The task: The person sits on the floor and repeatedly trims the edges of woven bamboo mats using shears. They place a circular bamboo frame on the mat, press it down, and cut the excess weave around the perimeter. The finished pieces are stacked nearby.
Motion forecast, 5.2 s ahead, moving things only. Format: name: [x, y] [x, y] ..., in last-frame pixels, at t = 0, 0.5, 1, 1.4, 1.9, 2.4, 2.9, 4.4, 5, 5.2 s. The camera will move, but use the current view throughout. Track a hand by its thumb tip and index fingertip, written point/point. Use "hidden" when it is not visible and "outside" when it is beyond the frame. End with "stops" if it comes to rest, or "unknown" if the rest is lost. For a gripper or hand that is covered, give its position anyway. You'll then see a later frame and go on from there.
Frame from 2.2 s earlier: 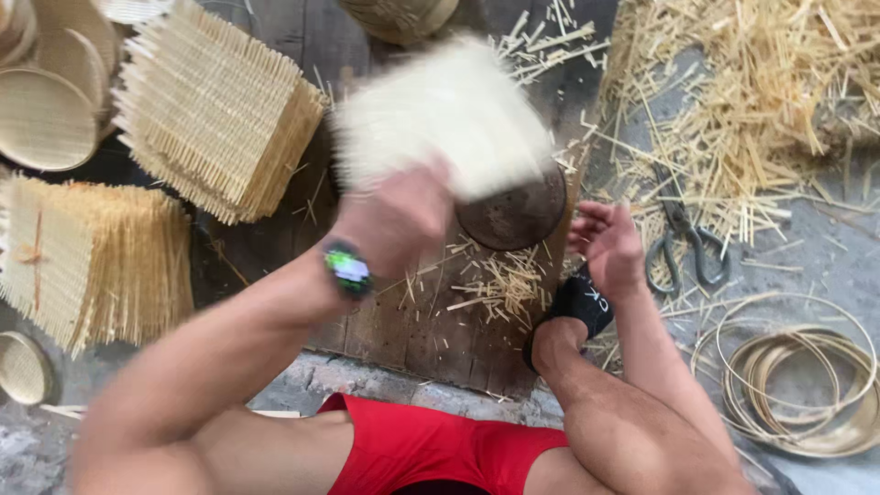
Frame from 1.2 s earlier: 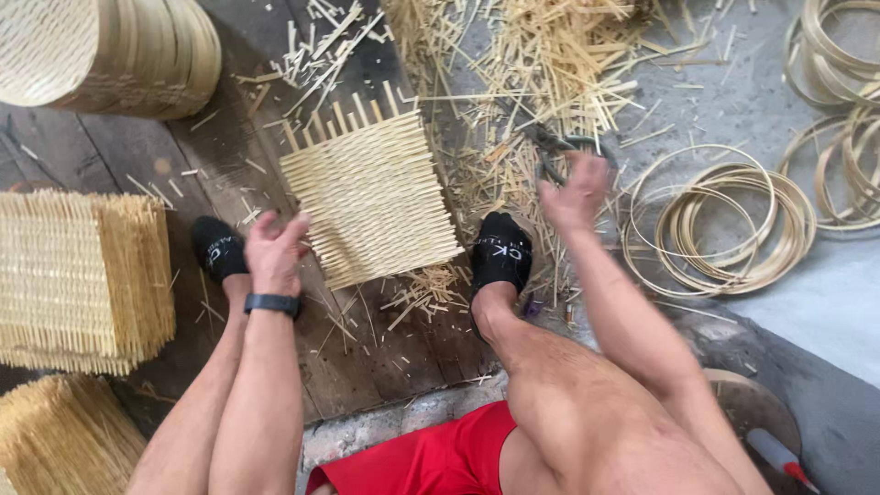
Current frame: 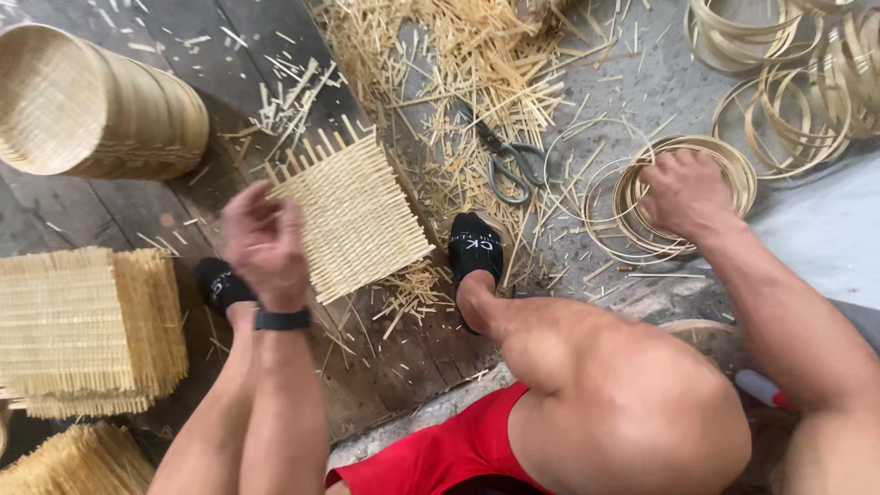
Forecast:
thin bamboo ring: [657, 199] [643, 197] [447, 91] [352, 156] [361, 196] [295, 177] [364, 273] [354, 225] [282, 163] [279, 170]
left hand: [289, 203]/[267, 189] [321, 210]/[315, 200] [343, 133]/[370, 114] [253, 148]/[291, 157] [283, 169]/[286, 192] [194, 172]/[236, 179] [208, 160]/[289, 220] [273, 182]/[274, 212] [207, 203]/[242, 226] [200, 204]/[237, 231]
right hand: [645, 198]/[656, 181] [623, 175]/[626, 187] [529, 76]/[540, 81] [420, 97]/[433, 100] [376, 97]/[420, 118] [334, 246]/[327, 231] [298, 221]/[269, 211] [350, 133]/[393, 150] [372, 137]/[366, 170] [365, 141]/[370, 179]

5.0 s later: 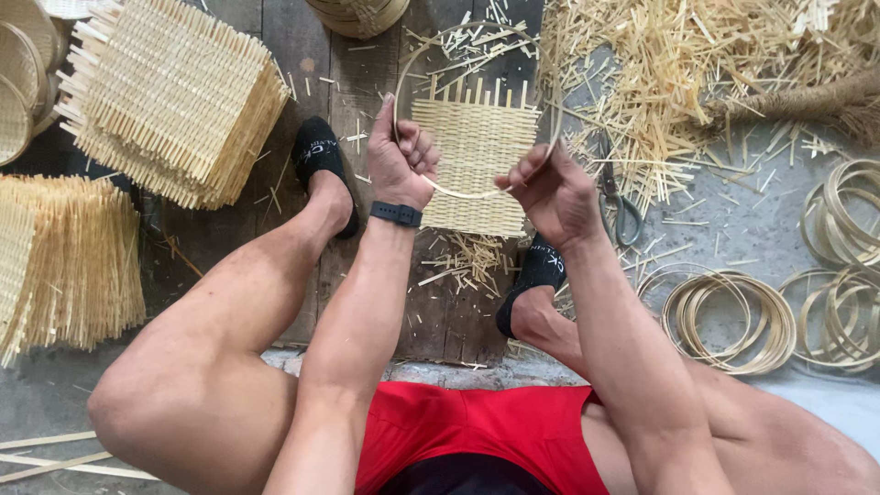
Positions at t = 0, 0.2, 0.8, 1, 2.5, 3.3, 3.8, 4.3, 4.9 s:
woven bamboo mat: [472, 164] [472, 164] [472, 164] [472, 164] [470, 162] [476, 146] [482, 167] [508, 163] [500, 147]
thin bamboo ring: [477, 110] [470, 114] [474, 170] [469, 178] [471, 185] [477, 188] [472, 192] [477, 175] [472, 177]
large metal shears: [609, 193] [609, 193] [609, 193] [609, 193] [609, 193] [609, 193] [609, 193] [609, 193] [616, 249]
left hand: [383, 98]/[399, 136] [376, 94]/[390, 136] [420, 154]/[416, 146] [417, 171]/[411, 164] [428, 157]/[418, 148] [476, 140]/[472, 146] [483, 151]/[477, 141] [460, 201]/[487, 187] [508, 188]/[486, 139]
right hand: [566, 140]/[544, 162] [563, 140]/[542, 171] [527, 171]/[530, 167] [518, 178]/[525, 170] [501, 190]/[515, 161] [483, 139]/[484, 136] [539, 114]/[529, 116] [619, 228]/[629, 217] [588, 283]/[590, 287]

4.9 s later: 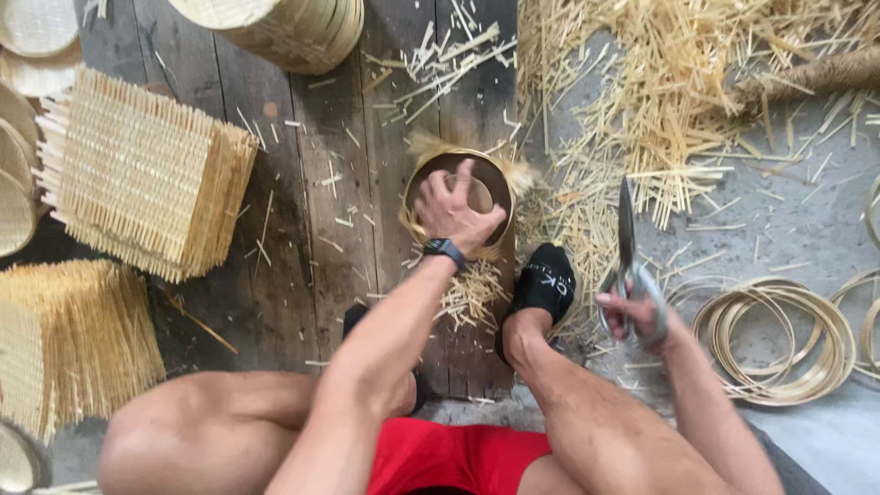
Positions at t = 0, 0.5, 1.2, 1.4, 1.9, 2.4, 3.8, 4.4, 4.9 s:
woven bamboo mat: [462, 195] [463, 193] [482, 207] [482, 205] [477, 213] stops
thin bamboo ring: [459, 199] [463, 196] [482, 207] [482, 207] [477, 213] stops
round dark wooden mold: [461, 197] [464, 196] [483, 208] [483, 208] [478, 213] stops
large metal shears: [628, 268] [577, 229] [558, 210] [565, 205] [562, 200] [556, 194] stops
left hand: [501, 207]/[469, 156] [492, 232]/[493, 172] [507, 242]/[496, 186] [502, 247]/[498, 191] [477, 254]/[502, 206] [497, 236]/[473, 183] [497, 237]/[470, 173] [475, 250]/[499, 188] [509, 238]/[478, 175]
right hand: [603, 297]/[608, 299] [552, 248]/[558, 260] [565, 237]/[602, 227] [599, 223]/[615, 226] [581, 214]/[606, 214] [564, 218]/[597, 205] [563, 208]/[591, 201] [585, 211]/[607, 210] [566, 222]/[597, 209]

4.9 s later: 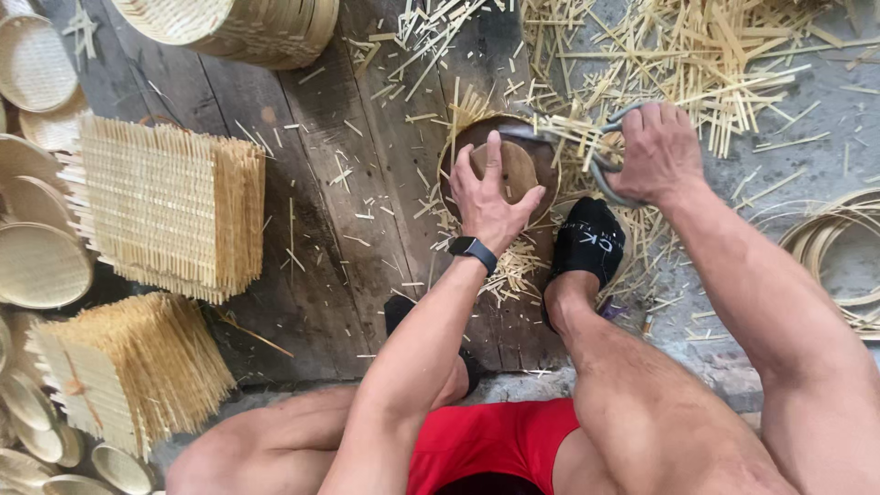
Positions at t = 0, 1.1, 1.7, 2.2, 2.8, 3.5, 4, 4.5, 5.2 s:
woven bamboo mat: [499, 172] [494, 176] [495, 177] [501, 184] [501, 189] [507, 192] [505, 188] [500, 162] [495, 156]
thin bamboo ring: [499, 173] [494, 177] [495, 177] [501, 184] [501, 189] [507, 192] [505, 188] [500, 162] [498, 160]
round dark wooden mold: [500, 173] [495, 179] [496, 179] [503, 186] [500, 193] [504, 196] [504, 189] [499, 163] [538, 176]
large metal shears: [584, 138] [586, 141] [587, 137] [585, 139] [675, 125] [676, 114] stops
left hand: [541, 192]/[494, 129] [516, 222]/[534, 154] [521, 223]/[532, 162] [527, 228]/[543, 171] [477, 148]/[455, 130] [459, 144]/[445, 131] [451, 194]/[447, 190] [479, 206]/[482, 210] [460, 154]/[463, 133]
right hand: [605, 161]/[640, 138] [628, 139]/[641, 146] [612, 149]/[641, 129] [601, 164]/[643, 146] [660, 169]/[715, 133] [552, 184]/[562, 178] [556, 183]/[559, 182] [546, 189]/[543, 196] [556, 195]/[552, 156]

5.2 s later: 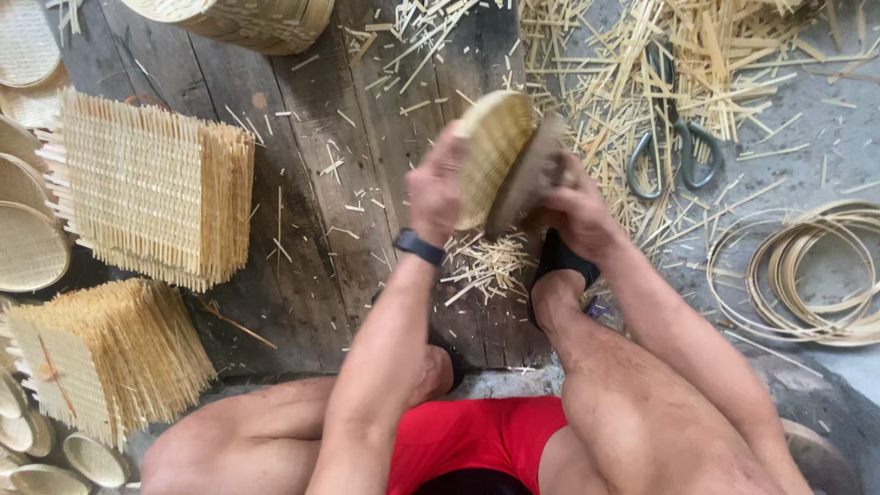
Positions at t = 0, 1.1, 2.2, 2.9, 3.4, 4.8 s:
woven bamboo mat: [488, 154] outside hidden hidden hidden hidden
thin bamboo ring: [491, 158] outside hidden hidden hidden hidden
round dark wooden mold: [529, 176] [565, 212] [511, 143] hidden hidden hidden
woven bamboo mat: [131, 183] [131, 183] [115, 166] [415, 149] [448, 157] [446, 163]
left hand: [453, 150]/[457, 130] outside [214, 207]/[187, 202] [432, 211]/[448, 191] [410, 177]/[402, 168] [539, 154]/[563, 150]
right hand: [546, 195]/[544, 158] [614, 218]/[579, 204] [575, 151]/[553, 154] [546, 141]/[524, 149] [513, 165]/[522, 152] [766, 151]/[768, 157]

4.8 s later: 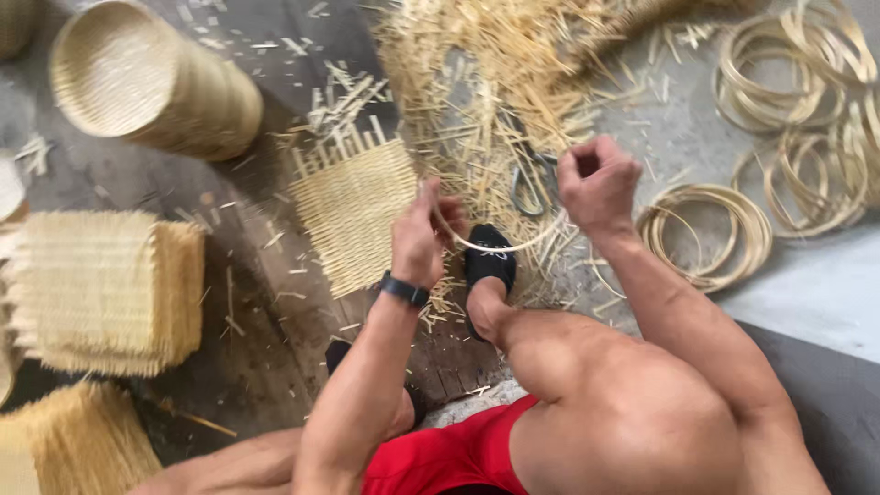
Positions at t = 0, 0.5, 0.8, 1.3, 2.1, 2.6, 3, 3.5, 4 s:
thin bamboo ring: [498, 186] [448, 259] [383, 189] [420, 223] [373, 203] [379, 206] stops
left hand: [423, 186]/[444, 183] [398, 207]/[388, 234] [299, 190]/[318, 221] [335, 169]/[329, 195] [279, 177]/[301, 205] [335, 219]/[325, 211] [336, 222]/[325, 218] [338, 225]/[330, 221] [341, 224]/[333, 222]
right hand: [567, 151]/[572, 155] [434, 182]/[479, 203] [471, 122]/[450, 155] [442, 118]/[463, 166] [404, 115]/[411, 152] [419, 185]/[419, 173] [422, 186]/[424, 176] stops

